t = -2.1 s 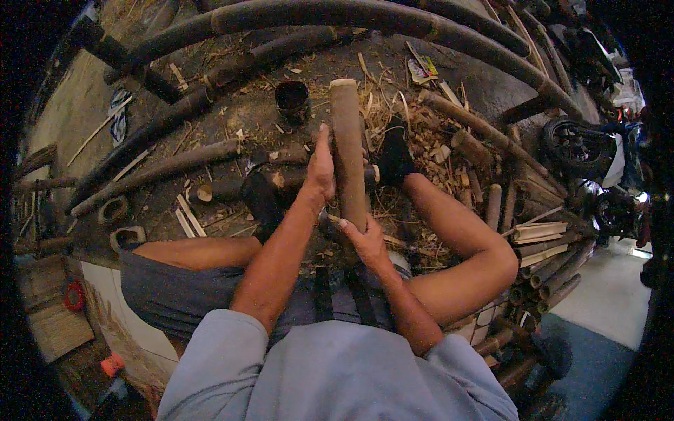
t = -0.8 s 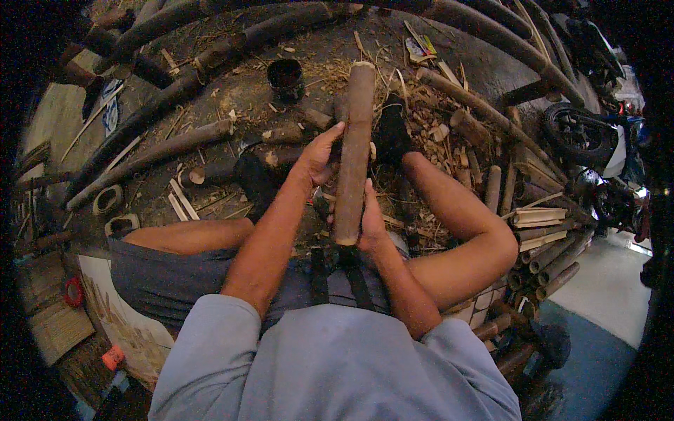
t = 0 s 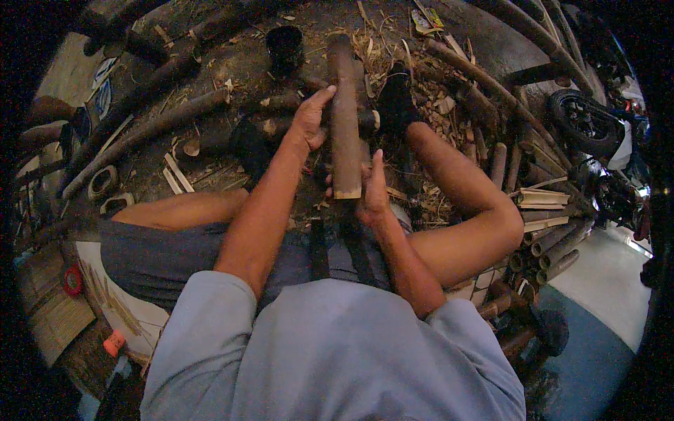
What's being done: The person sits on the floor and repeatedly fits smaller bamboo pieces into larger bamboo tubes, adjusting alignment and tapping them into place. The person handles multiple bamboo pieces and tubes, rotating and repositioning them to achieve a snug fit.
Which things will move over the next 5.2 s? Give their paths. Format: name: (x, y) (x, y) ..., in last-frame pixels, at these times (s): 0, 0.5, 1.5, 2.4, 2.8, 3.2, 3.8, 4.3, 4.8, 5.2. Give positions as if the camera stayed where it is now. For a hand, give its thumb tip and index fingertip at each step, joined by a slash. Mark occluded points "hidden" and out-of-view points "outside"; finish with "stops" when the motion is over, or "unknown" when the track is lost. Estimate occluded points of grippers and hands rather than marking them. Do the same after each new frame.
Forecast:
light brown bamboo tube: (344, 118) (340, 109) (302, 80) (297, 73) (305, 72) (185, 52) (299, 33) (360, 48) (362, 56) (362, 48)
knife with wooden handle: (329, 183) (329, 183) (329, 183) (329, 183) (329, 183) (338, 186) (361, 162) (379, 165) (342, 156) (342, 174)
left hand: (332, 88)/(343, 92) (346, 94)/(349, 102) (295, 62)/(318, 78) (298, 48)/(306, 61) (315, 55)/(313, 63) (187, 38)/(194, 42) (317, 45)/(293, 31) (374, 69)/(346, 44) (383, 77)/(362, 57) (380, 78)/(357, 55)
right hand: (381, 149)/(336, 158) (340, 164)/(338, 163) (349, 195)/(350, 182) (372, 140)/(365, 138) (348, 132)/(342, 133) (351, 186)/(356, 182) (351, 172)/(359, 164) (367, 177)/(367, 182) (336, 163)/(339, 159) (335, 180)/(340, 175)

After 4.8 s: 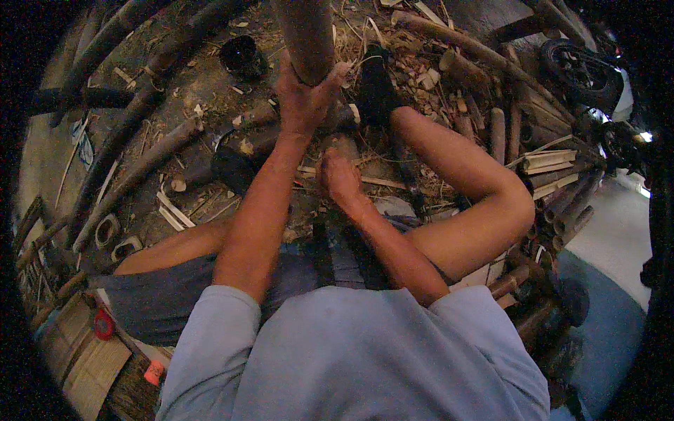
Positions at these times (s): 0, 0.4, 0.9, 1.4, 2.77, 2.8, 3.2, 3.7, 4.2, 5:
light brown bamboo tube: (312, 58) (310, 49) (310, 55) (215, 99) (187, 102) stops
knife with wooden handle: (325, 160) (332, 177) (327, 162) (313, 184) stops
short wooden-handled chisel: (256, 117) (256, 117) (256, 117) (256, 117) (256, 117) (256, 117) (253, 117) (153, 68) (205, 39) (334, 52)
thick wooden club mallet: hidden hidden hidden hidden hidden hidden hidden (589, 175) (495, 118) (503, 120)
left hand: (347, 70)/(319, 52) (345, 72)/(314, 51) (344, 66)/(314, 51) (215, 80)/(199, 96) (311, 134)/(300, 110) (306, 131)/(294, 110) (245, 127)/(243, 109) (179, 60)/(167, 68) (225, 35)/(207, 36) (348, 64)/(326, 43)
right hand: (324, 164)/(327, 158) (328, 181)/(332, 175) (324, 174)/(328, 165) (321, 193)/(323, 183) (346, 88)/(358, 85) (345, 89)/(358, 85) (431, 143)/(428, 144) (563, 167)/(556, 168) (496, 149)/(492, 161) (484, 160)/(492, 170)

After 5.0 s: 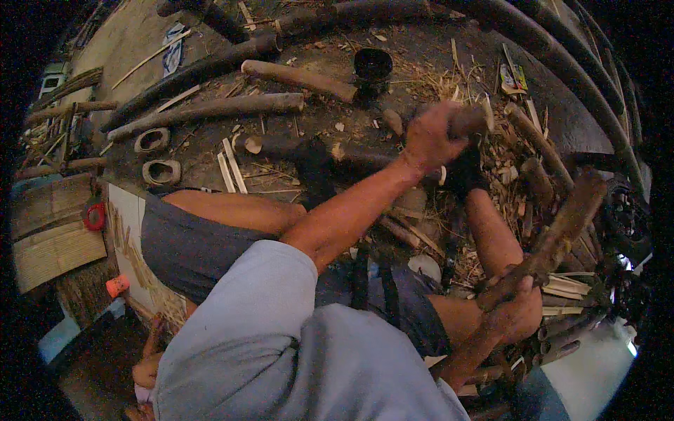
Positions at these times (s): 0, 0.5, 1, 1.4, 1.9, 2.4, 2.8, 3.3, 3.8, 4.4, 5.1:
short wooden-handled chisel: (461, 122) (329, 36) (445, 92) (476, 193) (477, 187) (474, 181) (469, 178) (463, 176) (461, 181) (474, 186) (428, 94)
thick wooden club mallet: (552, 242) (504, 199) (526, 216) (530, 253) (535, 253) (601, 276) (503, 214) (493, 207) (496, 209) (526, 223) (559, 235)
left hand: (460, 133)/(453, 105) (334, 51)/(339, 37) (451, 115)/(441, 86) (475, 207)/(476, 181) (476, 202)/(472, 179) (472, 195)/(468, 172) (469, 197)/(463, 172) (462, 192)/(458, 172) (459, 199)/(456, 178) (467, 196)/(464, 177) (454, 102)/(438, 96)
right hand: (523, 268)/(523, 277) (490, 234)/(486, 228) (501, 254)/(495, 239) (511, 287)/(503, 270) (514, 289)/(511, 276) (531, 250)/(548, 237) (480, 241)/(492, 232) (469, 233)/(478, 230) (486, 237)/(487, 228) (500, 255)/(501, 248) (514, 257)/(512, 249)

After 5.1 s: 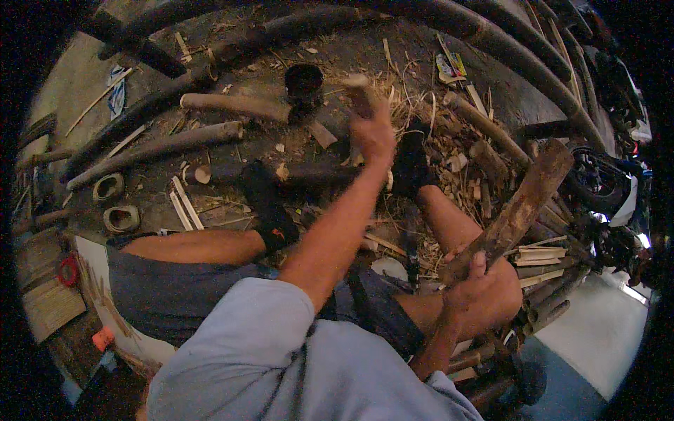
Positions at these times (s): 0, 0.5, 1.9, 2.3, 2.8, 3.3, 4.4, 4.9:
short wooden-handled chisel: (361, 100) (282, 67) (300, 151) (307, 153) (306, 169) stops
thick wooden club mallet: (518, 213) (467, 184) (415, 195) (397, 173) (310, 152) (305, 155) (316, 146) (319, 156)
left hand: (388, 104)/(372, 100) (300, 76)/(282, 67) (319, 144)/(316, 140) (329, 149)/(322, 149) (339, 152)/(330, 146) (342, 155)/(338, 156) (341, 165)/(343, 164) (334, 163)/(330, 152)
right hand: (475, 243)/(472, 236) (447, 231)/(451, 224) (404, 241)/(412, 228) (391, 224)/(404, 205) (321, 180)/(343, 138) (323, 184)/(345, 145) (326, 179)/(353, 147) (339, 183)/(360, 150)

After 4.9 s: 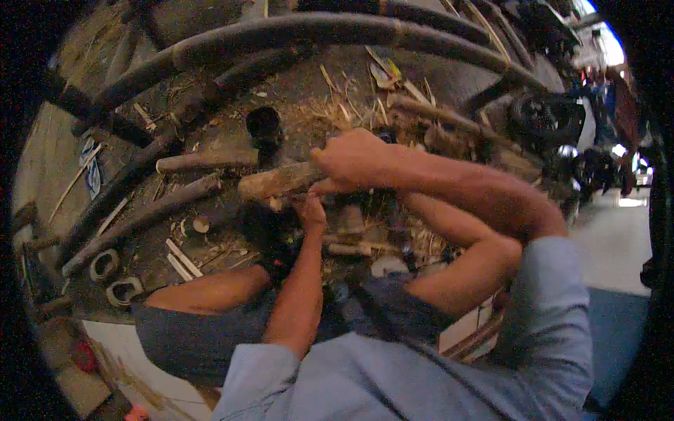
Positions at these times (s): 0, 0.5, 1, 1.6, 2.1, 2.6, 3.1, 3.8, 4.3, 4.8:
short wooden-handled chisel: (289, 202) (290, 201) (290, 196) (375, 150) (226, 106) (322, 109) (410, 198) (398, 185) (395, 182) (392, 184)
thick wooden club mallet: (295, 178) (298, 184) (419, 162) (491, 166) (439, 171) (458, 179) (460, 210) (475, 194) (523, 197) (516, 199)
left hand: (309, 190)/(301, 181) (310, 186)/(302, 177) (309, 186)/(309, 186) (387, 153)/(376, 144) (239, 117)/(232, 106) (334, 123)/(324, 108) (408, 210)/(412, 186) (401, 197)/(392, 177) (398, 192)/(387, 178) (391, 196)/(383, 181)
right hand: (318, 195)/(327, 163) (316, 203)/(331, 170) (437, 209)/(439, 195) (465, 218)/(464, 212) (433, 207)/(428, 208) (446, 208)/(439, 204) (452, 238)/(441, 236) (466, 232)/(452, 228) (485, 210)/(496, 208) (488, 197)/(490, 200)

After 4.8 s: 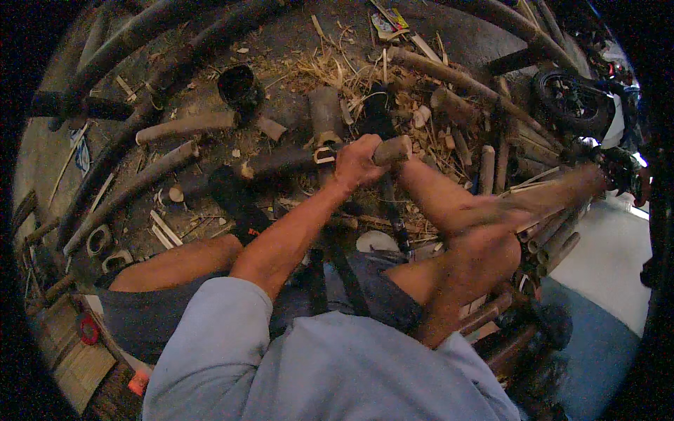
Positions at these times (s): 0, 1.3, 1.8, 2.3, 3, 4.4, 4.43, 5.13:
short wooden-handled chisel: (388, 152) (249, 145) (333, 129) (315, 150) (263, 143) (268, 154) (266, 155) (401, 158)
thick wooden club mallet: (532, 200) (357, 160) (363, 143) (403, 170) (354, 145) (183, 124) (161, 114) (462, 137)
left hand: (385, 165)/(377, 148) (267, 133)/(263, 130) (324, 147)/(320, 129) (305, 164)/(307, 141) (283, 138)/(283, 137) (282, 152)/(281, 140) (278, 160)/(282, 144) (406, 171)/(392, 146)
right hand: (496, 191)/(499, 193) (364, 206)/(373, 181) (366, 198)/(384, 168) (397, 212)/(409, 198) (361, 193)/(372, 171) (229, 164)/(245, 110) (206, 157)/(223, 99) (453, 170)/(467, 159)

